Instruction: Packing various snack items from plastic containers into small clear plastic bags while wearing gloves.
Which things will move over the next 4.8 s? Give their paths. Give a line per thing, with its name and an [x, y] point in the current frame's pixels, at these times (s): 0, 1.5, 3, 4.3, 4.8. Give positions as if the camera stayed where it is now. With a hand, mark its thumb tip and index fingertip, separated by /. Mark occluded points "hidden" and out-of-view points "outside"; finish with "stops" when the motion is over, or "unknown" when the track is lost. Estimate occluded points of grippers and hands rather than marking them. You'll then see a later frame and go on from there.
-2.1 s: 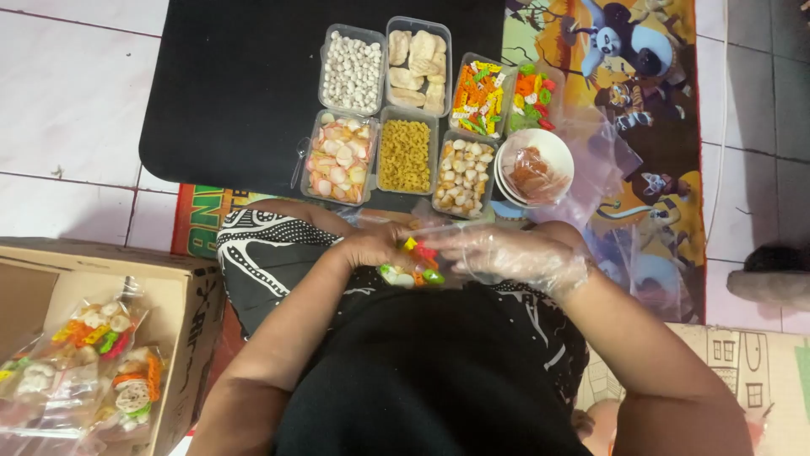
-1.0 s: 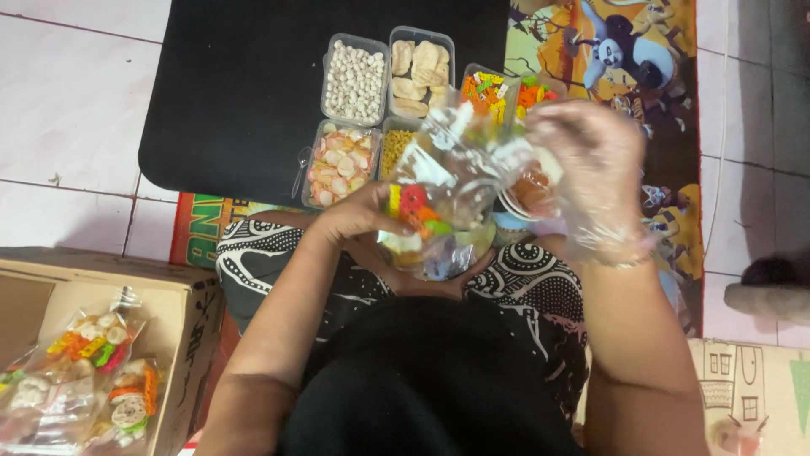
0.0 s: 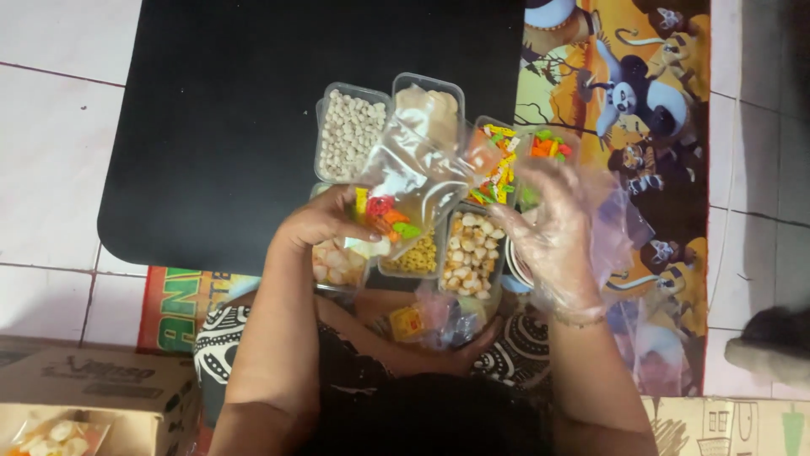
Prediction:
clear zip pouch with colorful snacks: [408, 177] [414, 145] [342, 112] [363, 126] [377, 138]
left hand: [376, 247]/[384, 209] [344, 155]/[348, 126] [221, 131]/[262, 126] [258, 131]/[278, 117] [274, 132]/[293, 120]
right hand: [484, 205]/[510, 165] [485, 104]/[496, 113] [412, 144]/[417, 141] [461, 118]/[462, 114] [498, 140]/[484, 127]

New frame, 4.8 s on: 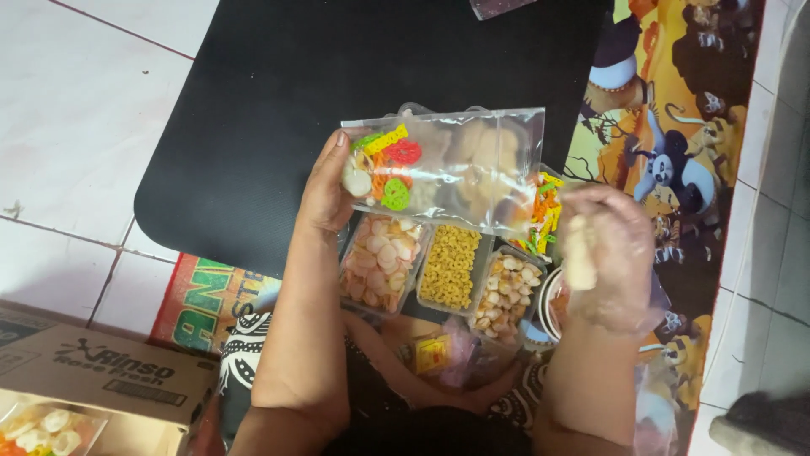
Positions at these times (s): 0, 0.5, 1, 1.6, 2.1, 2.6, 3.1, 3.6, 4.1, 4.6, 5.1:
clear zip pouch with colorful snacks: [443, 168] [451, 177] [454, 191] [454, 196] [460, 201] [458, 186] [458, 186] [460, 192] [446, 181] [400, 143] [400, 137]
large pale oval cracker: [580, 253] [527, 257] [533, 284] [574, 233] [574, 215] [517, 215] [518, 213] [452, 206] [441, 199] [402, 167] [401, 162]
left hand: [341, 141]/[358, 130] [360, 142]/[372, 137] [366, 147]/[381, 143] [365, 149]/[387, 148] [373, 151]/[386, 147] [372, 145]/[381, 144] [371, 147]/[381, 139] [374, 152]/[384, 146] [362, 154]/[367, 139] [282, 133]/[305, 118] [285, 129]/[310, 112]
right hand: [585, 208]/[571, 191] [518, 202]/[547, 171] [496, 244]/[505, 220] [606, 201]/[618, 208] [613, 179]/[617, 193] [541, 185]/[542, 196] [522, 216]/[542, 193] [489, 231]/[495, 207] [506, 236]/[510, 213] [480, 241]/[484, 230] [497, 241]/[498, 226]

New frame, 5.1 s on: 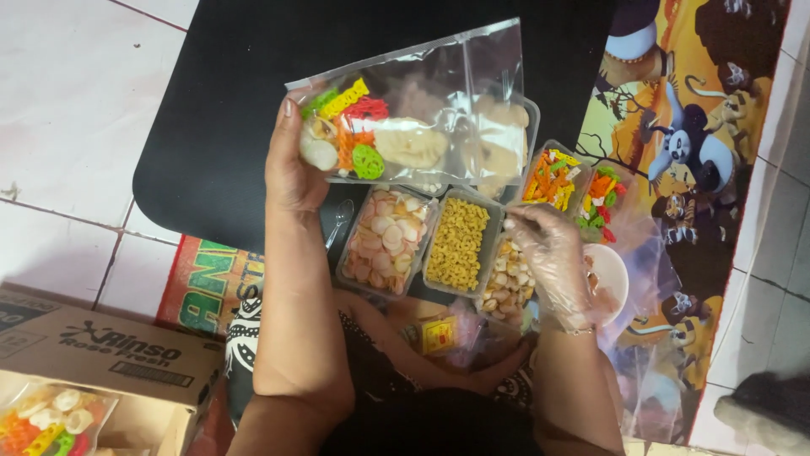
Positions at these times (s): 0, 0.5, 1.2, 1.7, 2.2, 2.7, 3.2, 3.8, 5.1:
clear zip pouch with colorful snacks: [411, 117] [413, 119] [425, 136] [429, 149] [437, 153] [426, 159] [372, 177] [361, 190] [371, 201]
large pale oval cracker: [411, 143] [410, 143] [417, 159] [421, 170] [427, 178] [415, 182] [365, 191] [348, 195] [367, 202]
left hand: [292, 108]/[318, 90] [291, 105]/[323, 80] [318, 114]/[331, 83] [330, 117]/[344, 90] [343, 125]/[354, 93] [331, 122]/[341, 95] [303, 118]/[299, 123] [310, 135]/[278, 132] [308, 130]/[298, 129]
right hand: [509, 227]/[510, 211] [438, 242]/[435, 229] [539, 196]/[549, 182] [508, 191]/[526, 165] [590, 202]/[599, 186] [492, 207]/[499, 190] [414, 210]/[423, 200] [399, 228]/[411, 210] [469, 330]/[464, 294]

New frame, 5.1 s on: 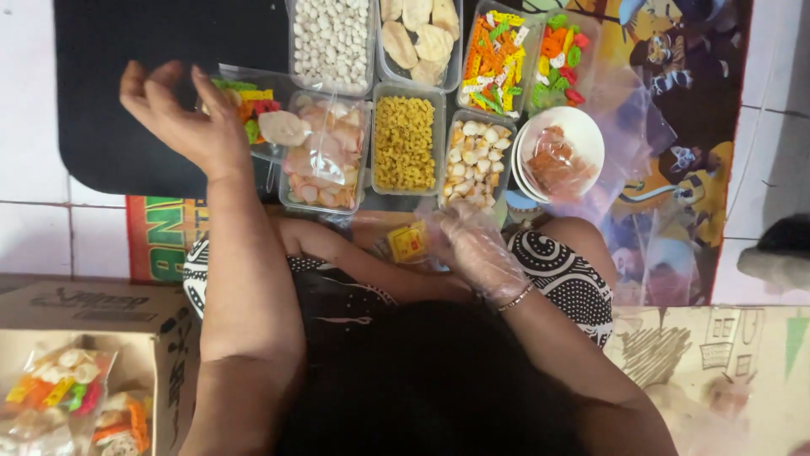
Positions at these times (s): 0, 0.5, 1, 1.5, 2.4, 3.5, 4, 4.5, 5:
pack of small zip bags with yellow label: [414, 241] [414, 241] [414, 241] [425, 256] [406, 248] [416, 248] [390, 218] [390, 225] [394, 231]
small clear zip bag: hidden hidden hidden hidden hidden hidden hidden [427, 264] [442, 222]
left hand: [198, 73]/[183, 73] [369, 202]/[361, 181] [359, 218]/[345, 204] [419, 255]/[412, 235] [376, 235]/[372, 227] [397, 234]/[390, 220] [374, 216]/[366, 196] [365, 219]/[360, 205] [369, 214]/[363, 204]
right hand: [434, 249]/[421, 213] [480, 213]/[484, 200] [482, 214]/[479, 203] [491, 214]/[491, 205] [434, 264]/[440, 257] [451, 231]/[446, 220] [454, 219]/[452, 233] [394, 257]/[394, 247] [454, 241]/[454, 232]

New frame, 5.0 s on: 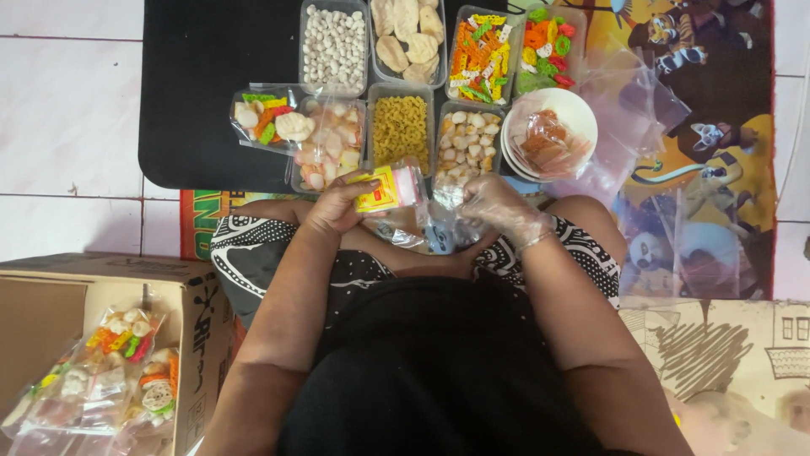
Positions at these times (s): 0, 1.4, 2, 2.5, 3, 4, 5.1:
pack of small zip bags with yellow label: [389, 190] [398, 205] stops
small clear zip bag: [449, 194] [416, 221] [416, 222] [407, 230] stops
left hand: [375, 183]/[372, 177] [411, 218]/[415, 216] [412, 225]/[415, 222] [408, 214]/[409, 214] stops
right hand: [461, 210]/[464, 203] [427, 208]/[424, 196] [424, 217]/[421, 209] [403, 229]/[413, 221] [415, 225]/[417, 220] [412, 225]/[417, 220] [411, 222]/[409, 215]

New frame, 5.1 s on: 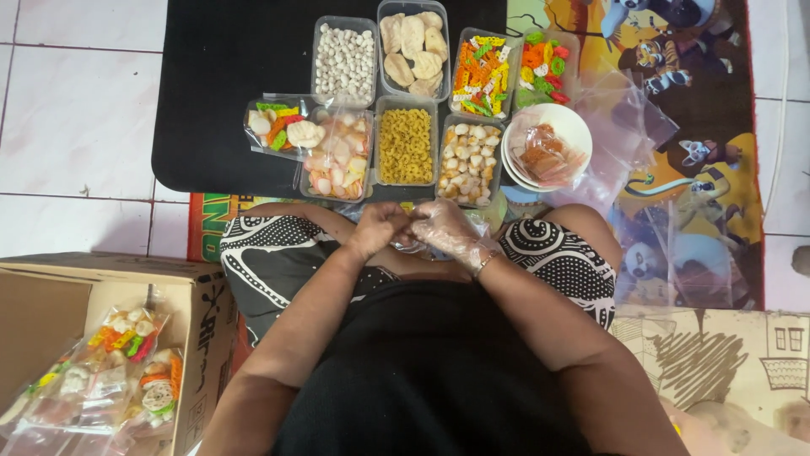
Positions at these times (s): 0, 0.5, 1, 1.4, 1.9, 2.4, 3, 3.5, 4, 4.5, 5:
small clear zip bag: [409, 231] [417, 226] [414, 228] [414, 221] [414, 223] [417, 224] [416, 220] [415, 215] [346, 178] [354, 155] [386, 120]
pinch of yellow macaroni: hidden hidden hidden hidden hidden hidden hidden hidden hidden [412, 154] [422, 133]
left hand: [407, 218]/[409, 223] [429, 245]/[412, 227] [420, 238]/[404, 226] [425, 242]/[406, 223] [417, 236]/[404, 218] [422, 236]/[406, 217] [421, 229]/[409, 213] [421, 218]/[408, 216] [360, 173]/[350, 164] [369, 152]/[360, 144] [394, 128]/[388, 123]
right hand: [411, 226]/[408, 220] [417, 219]/[417, 210] [424, 211]/[414, 213] [413, 223]/[414, 217] [412, 224]/[415, 222] [415, 221]/[413, 216] [415, 218]/[410, 213] [413, 209]/[412, 200] [431, 174]/[424, 162] [398, 186]/[406, 152] [422, 143]/[421, 135]

